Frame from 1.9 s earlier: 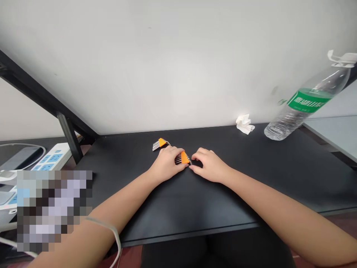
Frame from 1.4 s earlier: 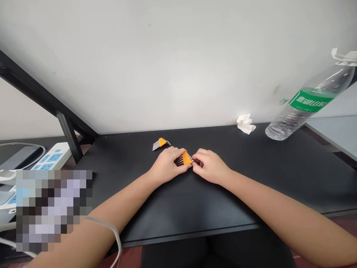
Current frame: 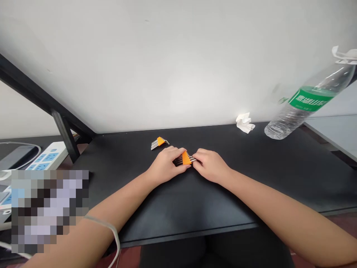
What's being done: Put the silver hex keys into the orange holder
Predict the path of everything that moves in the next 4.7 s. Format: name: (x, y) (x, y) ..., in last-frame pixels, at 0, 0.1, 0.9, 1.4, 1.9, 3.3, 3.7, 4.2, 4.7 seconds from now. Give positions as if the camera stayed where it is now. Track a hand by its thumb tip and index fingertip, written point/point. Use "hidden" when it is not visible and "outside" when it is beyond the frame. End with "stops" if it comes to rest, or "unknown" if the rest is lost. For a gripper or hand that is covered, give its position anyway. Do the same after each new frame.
orange hex key holder: (186, 159) (185, 158) (179, 155) (180, 156) (180, 155) (191, 164) (183, 156) stops
bunch of silver hex keys: (192, 159) (193, 158) (206, 152) (205, 154) (199, 160) (208, 148) stops
left hand: (188, 165)/(187, 156) (188, 164)/(186, 157) (182, 161)/(178, 159) (183, 161)/(178, 158) (183, 161)/(179, 158) (193, 171)/(193, 160) (186, 162)/(183, 156) stops
right hand: (196, 161)/(199, 167) (198, 159)/(201, 165) (214, 153)/(220, 155) (214, 153)/(215, 153) (207, 157)/(208, 159) (192, 162)/(197, 167) (208, 140)/(211, 147) (212, 140)/(216, 146) (212, 140)/(209, 140)

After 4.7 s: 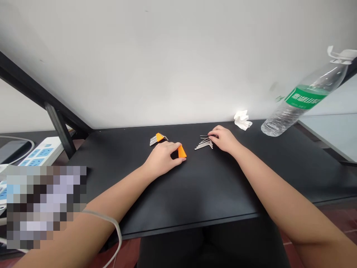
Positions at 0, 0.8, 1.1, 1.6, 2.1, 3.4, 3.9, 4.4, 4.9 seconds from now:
right hand: (211, 136)/(207, 136) (214, 138)/(212, 141) (217, 144)/(216, 144) (219, 144)/(217, 143) (219, 138)/(215, 137) (212, 137)/(207, 139) (212, 137)/(207, 139) (210, 138)/(204, 140) (215, 140)/(211, 142)

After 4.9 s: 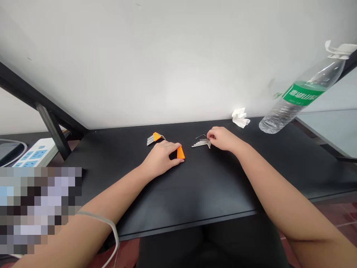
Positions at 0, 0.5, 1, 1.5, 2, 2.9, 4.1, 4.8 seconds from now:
large silver hex key: hidden hidden hidden hidden hidden hidden (199, 148) (190, 156)
right hand: (212, 138)/(209, 141) (214, 135)/(208, 138) (213, 138)/(206, 143) (210, 136)/(204, 138) (215, 139)/(207, 142) (209, 141)/(208, 142) (208, 149)/(209, 152) (199, 153)/(201, 158)

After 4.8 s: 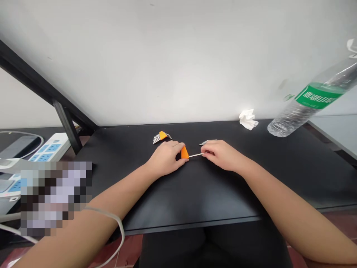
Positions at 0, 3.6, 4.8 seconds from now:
large silver hex key: (196, 156) (193, 161) (188, 156)
right hand: (205, 153)/(207, 159) (213, 182)/(199, 182) (211, 148)/(212, 152)

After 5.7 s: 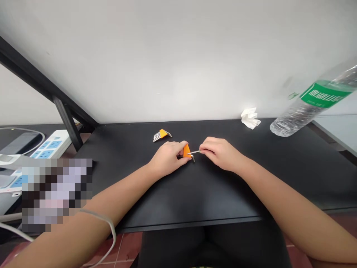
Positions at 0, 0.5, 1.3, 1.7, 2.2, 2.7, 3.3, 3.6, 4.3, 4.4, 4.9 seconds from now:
silver hex key: hidden hidden hidden (207, 146) (198, 152) (194, 152) (194, 153) (194, 155) (188, 153) stops
left hand: (190, 157)/(186, 153) (190, 157)/(186, 150) (191, 158)/(187, 155) (188, 157)/(186, 150) (188, 159)/(189, 151) (189, 159)/(188, 151) (191, 159)/(189, 153) (191, 159)/(190, 154) (187, 158)/(190, 146) (187, 157)/(190, 144) (186, 155)/(188, 140)
right hand: (204, 150)/(201, 155) (206, 148)/(204, 153) (199, 156)/(193, 154) (212, 147)/(210, 148) (207, 155)/(207, 157) (203, 151)/(200, 156) (197, 154)/(197, 156) (197, 155)/(193, 158) (217, 140)/(214, 142) (218, 140)/(215, 143) (217, 141)/(218, 146)

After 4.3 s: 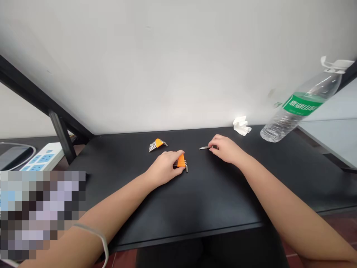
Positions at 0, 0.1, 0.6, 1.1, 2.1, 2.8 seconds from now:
thin silver hex key: (205, 149) (205, 149) (205, 150) (190, 157) (186, 160) (188, 161)
thin silver hex key: hidden hidden hidden hidden (205, 150) (190, 159)
right hand: (212, 148)/(209, 150) (213, 148)/(210, 151) (212, 149)/(213, 154) (200, 157)/(199, 162) (213, 150)/(213, 154) (199, 159)/(199, 164)

